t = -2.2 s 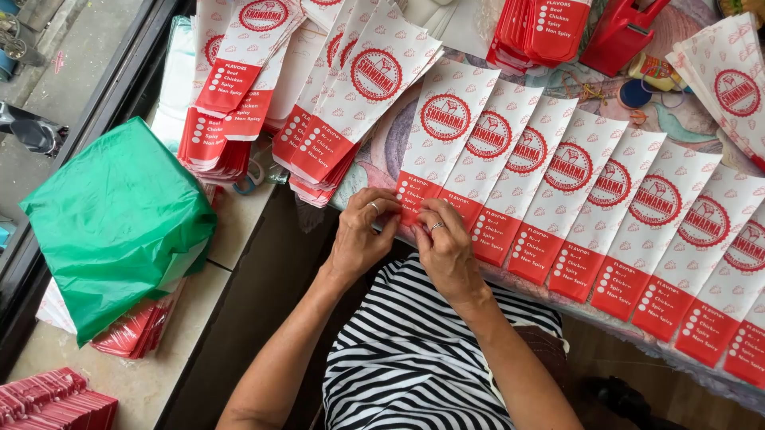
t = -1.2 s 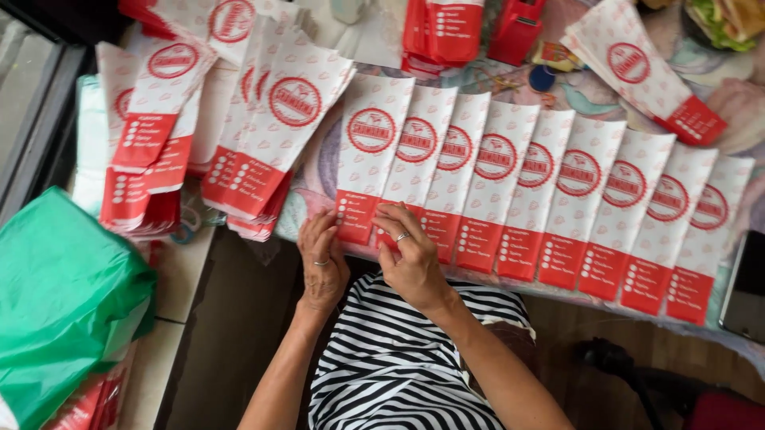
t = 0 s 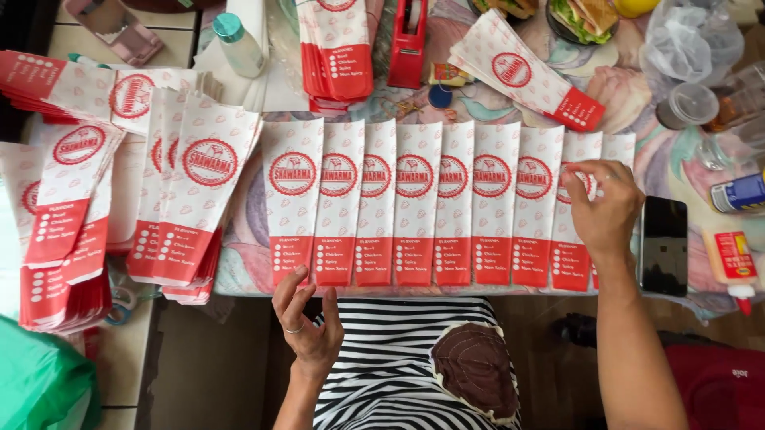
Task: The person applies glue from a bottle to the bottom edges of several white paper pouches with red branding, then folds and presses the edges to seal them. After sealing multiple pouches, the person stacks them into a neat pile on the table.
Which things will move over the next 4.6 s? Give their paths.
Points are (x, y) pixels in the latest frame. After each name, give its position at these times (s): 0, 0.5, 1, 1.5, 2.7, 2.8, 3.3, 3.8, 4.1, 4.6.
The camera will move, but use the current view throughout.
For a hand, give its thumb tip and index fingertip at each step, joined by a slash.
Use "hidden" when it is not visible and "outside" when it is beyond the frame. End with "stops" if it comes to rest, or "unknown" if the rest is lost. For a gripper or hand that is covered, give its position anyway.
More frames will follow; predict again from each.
white glue bottle with red nozzle: (733, 259) (733, 259) (733, 259) (733, 259) (695, 305) (678, 299) (660, 299) (674, 303) (698, 312) (690, 308)
left hand: (328, 289)/(313, 290) (285, 281)/(267, 283) (319, 274)/(309, 275) (414, 291)/(414, 287) (598, 287)/(593, 269) (598, 286)/(594, 269) (584, 289)/(595, 267) (598, 295)/(593, 271) (599, 280)/(594, 273) (587, 263)/(597, 264)
right hand: (570, 172)/(572, 170) (547, 88)/(548, 84) (677, 175)/(683, 163) (752, 270)/(763, 261) (682, 307)/(722, 316) (667, 302)/(704, 303) (649, 302)/(684, 304) (663, 303)/(697, 313) (686, 311)/(727, 322) (678, 307)/(716, 318)

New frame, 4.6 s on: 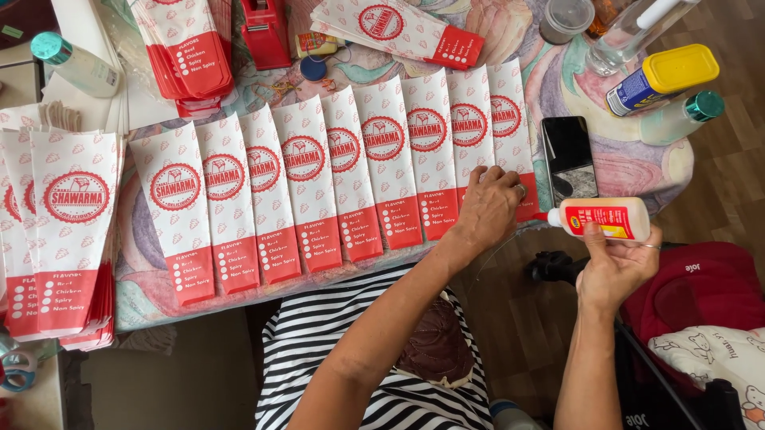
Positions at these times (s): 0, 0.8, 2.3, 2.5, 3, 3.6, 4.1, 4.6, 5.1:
white glue bottle with red nozzle: (601, 220) (618, 225) (526, 228) (562, 227) (541, 226) (570, 227) (522, 223) (499, 227) (509, 228)
left hand: (504, 201)/(515, 199) (489, 191)/(505, 184) (469, 235)/(485, 206) (473, 233)/(484, 206) (471, 215)/(484, 205) (462, 206)/(486, 192) (440, 240)/(437, 224) (434, 250)/(438, 224) (439, 244)/(440, 223)
right hand: (590, 222)/(626, 223) (609, 226)/(642, 220) (514, 235)/(546, 225) (550, 230)/(589, 225) (533, 231)/(562, 224) (561, 231)/(596, 226) (517, 230)/(547, 218) (491, 237)/(522, 222) (501, 239)/(535, 222)

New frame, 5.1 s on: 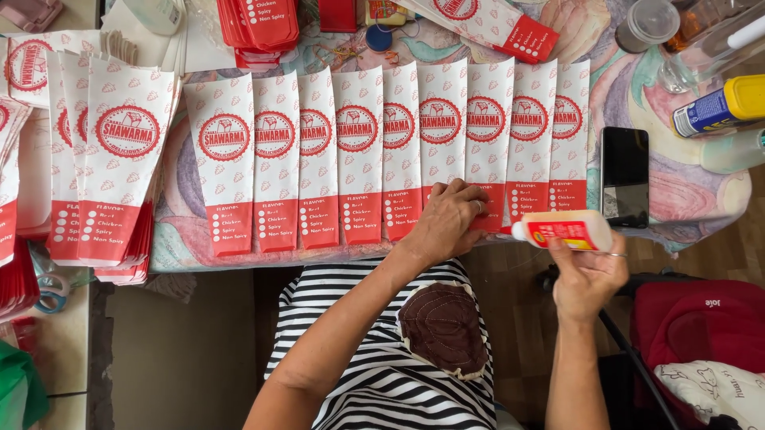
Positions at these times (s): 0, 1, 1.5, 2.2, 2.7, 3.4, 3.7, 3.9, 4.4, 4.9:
white glue bottle with red nozzle: (563, 231) (538, 227) (594, 235) (519, 221) (520, 226) (517, 230) (503, 227) (518, 227) (543, 232) (481, 221)
left hand: (481, 236)/(486, 215) (476, 220)/(488, 216) (482, 220)/(494, 205) (444, 239)/(443, 224) (441, 246)/(445, 222) (443, 227)/(446, 222) (429, 222)/(445, 222) (430, 221)/(446, 222) (430, 214)/(452, 205) (401, 235)/(401, 224)
right hand: (550, 241)/(589, 228) (523, 233)/(562, 222) (587, 242)/(627, 230) (512, 231)/(545, 213) (512, 236)/(544, 219) (506, 237)/(540, 223) (492, 238)/(524, 223) (507, 235)/(541, 221) (536, 239)/(568, 229) (473, 230)/(505, 211)

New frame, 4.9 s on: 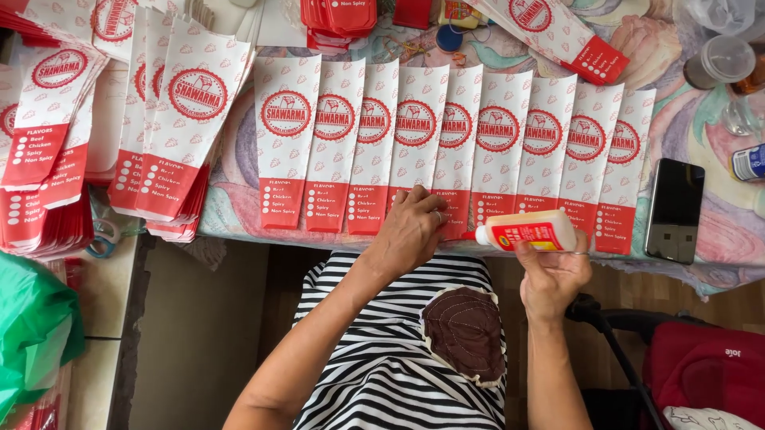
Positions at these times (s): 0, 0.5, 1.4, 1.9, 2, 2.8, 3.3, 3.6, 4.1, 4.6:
white glue bottle with red nozzle: (528, 233) (506, 233) (523, 238) (536, 237) (546, 238) (455, 224) (483, 229) (447, 225) (497, 228) (431, 219)
left hand: (443, 235)/(445, 224) (446, 244)/(447, 222) (436, 227)/(446, 220) (437, 223)/(447, 221) (437, 223)/(447, 222) (400, 244)/(403, 220) (400, 231)/(402, 218) (392, 222)/(404, 218) (381, 216)/(401, 217) (361, 237)/(362, 219)
right hand: (519, 241)/(555, 227) (493, 244)/(525, 227) (511, 245)/(546, 231) (525, 244)/(565, 230) (536, 240)/(582, 223) (447, 237)/(473, 216) (475, 238)/(507, 219) (436, 238)/(463, 218) (491, 235)/(526, 219) (423, 231)/(449, 208)

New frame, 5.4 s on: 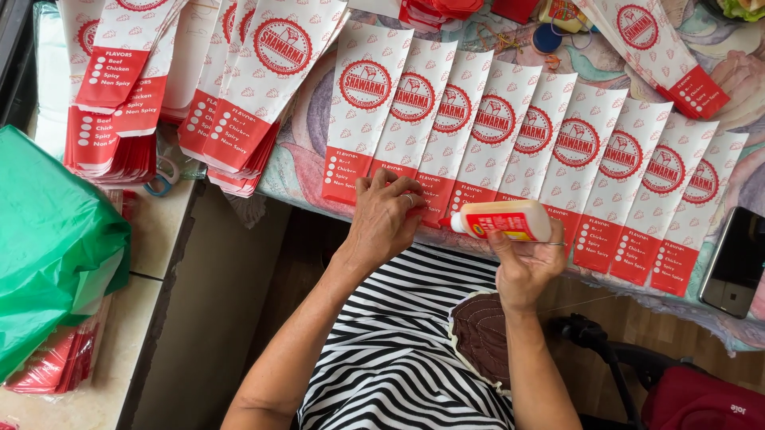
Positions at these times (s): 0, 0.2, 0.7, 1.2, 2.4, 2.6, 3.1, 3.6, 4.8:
white glue bottle with red nozzle: (502, 221) (473, 218) (517, 223) (457, 202) (419, 205) (454, 214) (426, 194) (361, 182) (428, 194)
left hand: (419, 218)/(423, 207) (415, 212)/(423, 207) (408, 205)/(427, 203) (377, 209)/(380, 198) (368, 200)/(379, 196) (374, 204)/(378, 198) (333, 186)/(331, 183) (324, 215)/(332, 186) (316, 187)/(334, 182)
right hand: (493, 230)/(530, 212) (460, 230)/(492, 210) (510, 229)/(546, 213) (447, 215)/(478, 196) (409, 218)/(435, 199) (443, 227)/(474, 209) (416, 205)/(446, 186) (354, 199)/(378, 175) (418, 206)/(446, 184)

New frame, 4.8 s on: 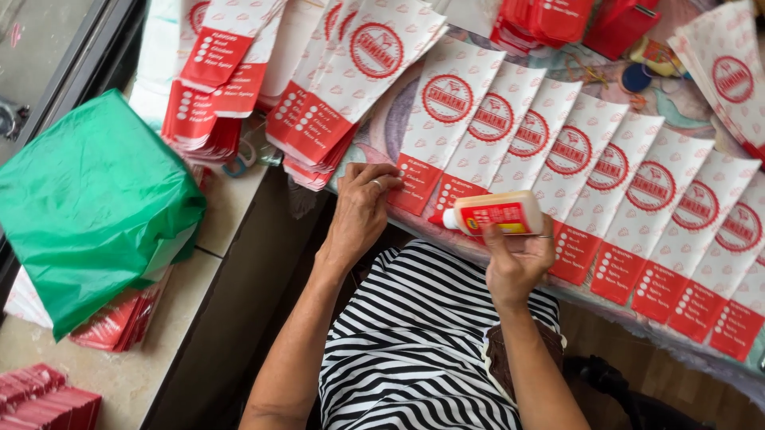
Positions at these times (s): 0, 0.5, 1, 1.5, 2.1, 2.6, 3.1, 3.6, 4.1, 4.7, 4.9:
white glue bottle with red nozzle: (496, 215) (675, 324) outside outside stops
left hand: (384, 190)/(403, 189) (379, 196)/(404, 188) (510, 197)/(522, 186) (729, 330)/(743, 327) (725, 332)/(735, 328) (702, 333)/(695, 327) (698, 327)/(690, 326) (696, 323)/(708, 317) (703, 328)/(709, 311) (690, 326)/(732, 322) (728, 347)/outside
right hand: (482, 225)/(515, 208) (697, 336)/(710, 330) outside outside (760, 349)/outside (748, 345)/(748, 341) (749, 341)/(756, 346) (744, 333)/outside (747, 334)/outside (756, 337)/outside outside

